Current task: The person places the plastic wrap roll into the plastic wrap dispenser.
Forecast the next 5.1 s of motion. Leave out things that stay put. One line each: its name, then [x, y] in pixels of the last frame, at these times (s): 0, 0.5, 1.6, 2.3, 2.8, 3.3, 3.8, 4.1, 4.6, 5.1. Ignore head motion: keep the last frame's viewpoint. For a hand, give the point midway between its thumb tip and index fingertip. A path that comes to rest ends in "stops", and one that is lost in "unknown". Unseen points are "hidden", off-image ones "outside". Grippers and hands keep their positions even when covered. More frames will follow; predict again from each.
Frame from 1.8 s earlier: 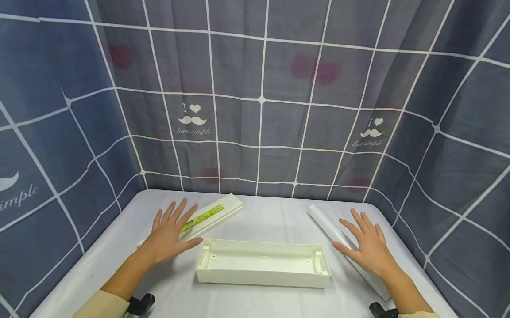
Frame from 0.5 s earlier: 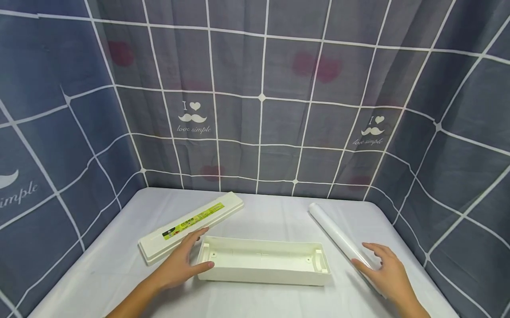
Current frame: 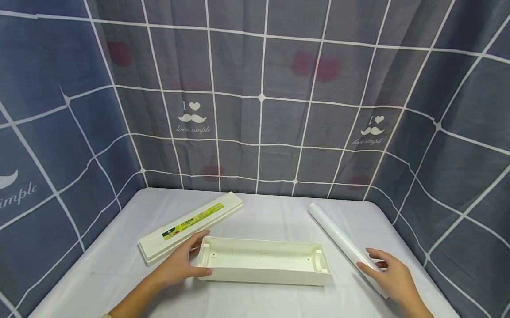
white plastic wrap roll: [347, 246] [346, 246] [346, 246] [345, 246] [344, 244] [342, 242] [341, 238] [340, 235] [333, 232] [325, 230]
right hand: [363, 259] [362, 261] [363, 262] [363, 263] [361, 261] [358, 258] [357, 254] [356, 251] [352, 248] [347, 246]

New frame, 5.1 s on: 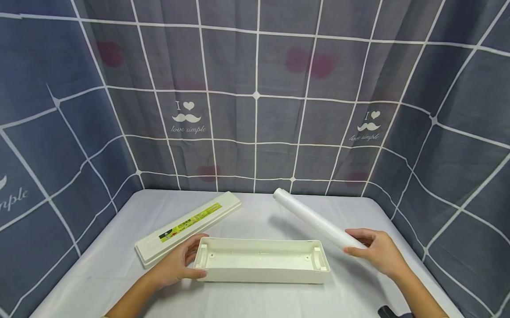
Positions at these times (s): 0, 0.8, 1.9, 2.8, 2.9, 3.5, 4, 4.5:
white plastic wrap roll: [323, 228] [305, 227] [284, 235] [269, 244] [268, 244] [260, 249] [258, 252] [257, 253]
right hand: [345, 243] [333, 242] [316, 247] [303, 250] [302, 250] [294, 253] [289, 255] [288, 257]

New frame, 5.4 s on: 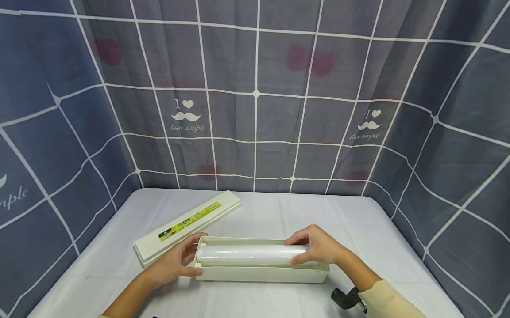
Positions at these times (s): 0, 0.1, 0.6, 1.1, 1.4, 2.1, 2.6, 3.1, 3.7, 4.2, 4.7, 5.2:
left hand: [200, 255] [200, 255] [201, 255] [201, 255] [201, 255] [201, 256] [202, 256] [201, 256] [200, 256] [190, 255] [174, 254] [161, 253]
right hand: [285, 257] [285, 258] [286, 258] [287, 259] [287, 260] [287, 260] [293, 254] [307, 250] [318, 251] [317, 254] [315, 255] [314, 258]

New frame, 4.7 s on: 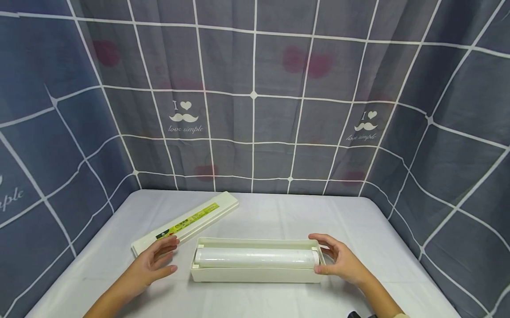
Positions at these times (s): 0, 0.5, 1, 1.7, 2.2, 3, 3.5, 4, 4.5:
left hand: [172, 255] [159, 254] [145, 253] [136, 254] [138, 252] [142, 253] [143, 254] stops

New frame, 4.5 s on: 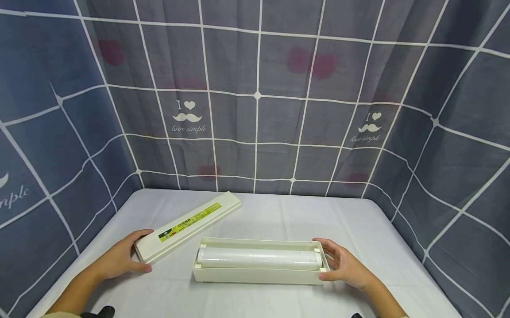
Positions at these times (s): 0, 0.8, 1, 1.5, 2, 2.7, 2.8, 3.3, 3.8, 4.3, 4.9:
white dispenser lid with green label: [190, 224] [189, 224] [189, 224] [190, 222] [190, 220] [196, 216] [198, 215] [210, 213] [223, 214] [234, 217] [242, 224]
left hand: [148, 252] [148, 249] [148, 249] [149, 247] [148, 243] [153, 240] [155, 239] [165, 234] [175, 234] [184, 236] [191, 240]

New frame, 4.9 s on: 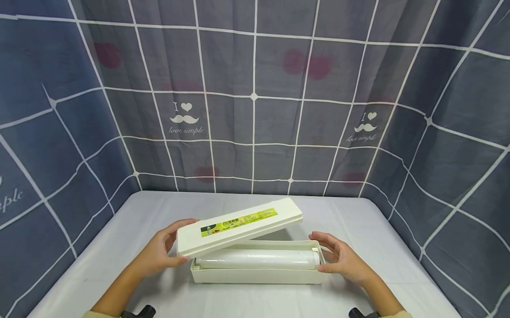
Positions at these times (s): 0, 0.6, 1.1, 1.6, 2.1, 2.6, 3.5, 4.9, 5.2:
white dispenser lid with green label: [240, 224] [246, 227] [251, 233] [254, 238] [255, 239] [256, 240] [258, 243] [259, 248] [259, 248]
left hand: [189, 242] [193, 243] [196, 246] [198, 247] [199, 247] [199, 245] [199, 246] [202, 250] [202, 251]
right hand: [315, 253] [308, 232] [305, 228] [303, 233] [304, 237] [306, 241] [310, 246] [310, 252] [310, 253]

